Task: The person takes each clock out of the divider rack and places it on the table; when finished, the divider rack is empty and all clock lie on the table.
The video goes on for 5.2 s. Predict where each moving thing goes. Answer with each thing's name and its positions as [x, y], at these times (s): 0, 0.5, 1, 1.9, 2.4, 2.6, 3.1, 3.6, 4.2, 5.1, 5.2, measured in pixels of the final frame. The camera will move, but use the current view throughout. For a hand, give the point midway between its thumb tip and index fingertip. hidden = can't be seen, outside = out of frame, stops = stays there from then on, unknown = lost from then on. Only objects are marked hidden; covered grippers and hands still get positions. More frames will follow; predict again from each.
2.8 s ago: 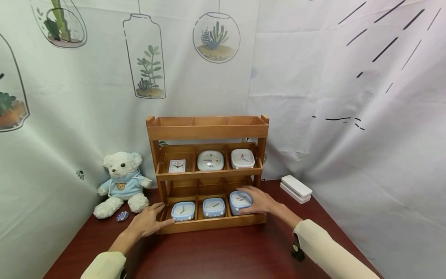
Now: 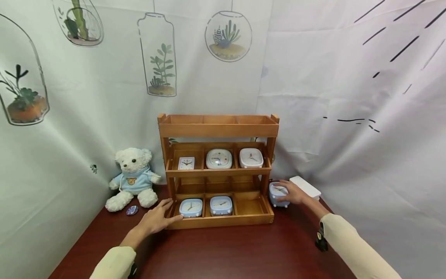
small blue alarm clock: [221, 205] [221, 205] [221, 205] [221, 205] [221, 206] [220, 206] [220, 206] [221, 205] [232, 200] [279, 187] [285, 185]
right hand: [273, 195] [272, 195] [256, 202] [224, 206] [214, 209] [213, 211] [213, 212] [215, 209] [225, 204] [275, 191] [281, 190]

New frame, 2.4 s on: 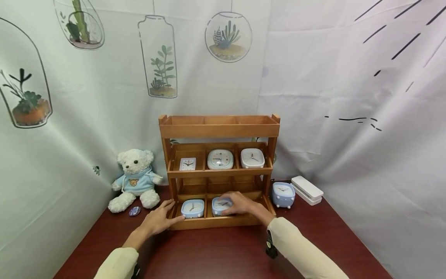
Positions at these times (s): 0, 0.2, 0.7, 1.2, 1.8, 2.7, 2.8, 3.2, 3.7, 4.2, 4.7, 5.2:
small blue alarm clock: [222, 206] [222, 206] [222, 206] [222, 205] [234, 200] [281, 187] [286, 185] [308, 192] [309, 204] [306, 208] stops
right hand: [216, 210] [215, 212] [215, 212] [216, 209] [227, 204] [276, 191] [283, 190] [304, 195] [305, 207] [302, 212] [299, 207] [282, 205]

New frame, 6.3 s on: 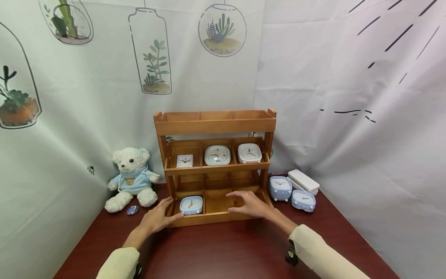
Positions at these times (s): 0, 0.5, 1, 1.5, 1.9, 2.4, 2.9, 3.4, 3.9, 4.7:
small blue alarm clock: [191, 205] [191, 205] [191, 205] [190, 205] [190, 204] [192, 199] [210, 197] [242, 197] [268, 194] [288, 206]
right hand: [224, 205] [202, 204] [186, 205] [181, 209] [181, 209] [182, 202] [202, 201] [234, 200] [261, 199] [282, 210]

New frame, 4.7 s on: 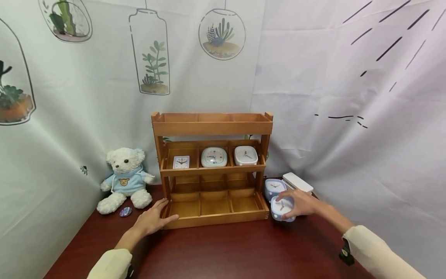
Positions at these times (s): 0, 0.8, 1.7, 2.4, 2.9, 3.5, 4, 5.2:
white rounded-square alarm clock: [246, 156] [246, 156] [246, 156] [246, 155] [245, 155] [243, 155] [244, 151] [289, 193]
right hand: [277, 212] [275, 217] [256, 170] [242, 159] [238, 156] [235, 156] [238, 153] [282, 196]

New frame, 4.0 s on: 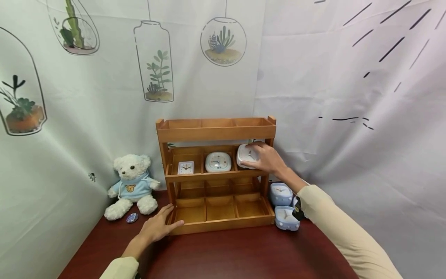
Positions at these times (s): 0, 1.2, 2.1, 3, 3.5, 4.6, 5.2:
white rounded-square alarm clock: [248, 156] [294, 198] [319, 231] [311, 231] stops
right hand: [242, 157] [287, 200] [313, 228] [291, 206] [269, 190] [217, 159] [211, 162]

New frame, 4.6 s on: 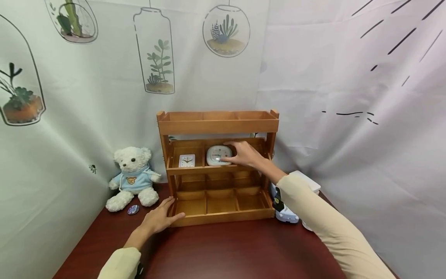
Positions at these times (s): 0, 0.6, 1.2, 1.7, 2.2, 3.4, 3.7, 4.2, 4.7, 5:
pale oval alarm clock: [219, 156] [218, 156] [219, 155] [219, 154] [219, 154] [230, 160] [239, 170] [258, 197] [273, 219] [275, 225]
right hand: [219, 152] [212, 155] [211, 156] [212, 153] [212, 154] [223, 163] [233, 175] [250, 201] [265, 219] [267, 225]

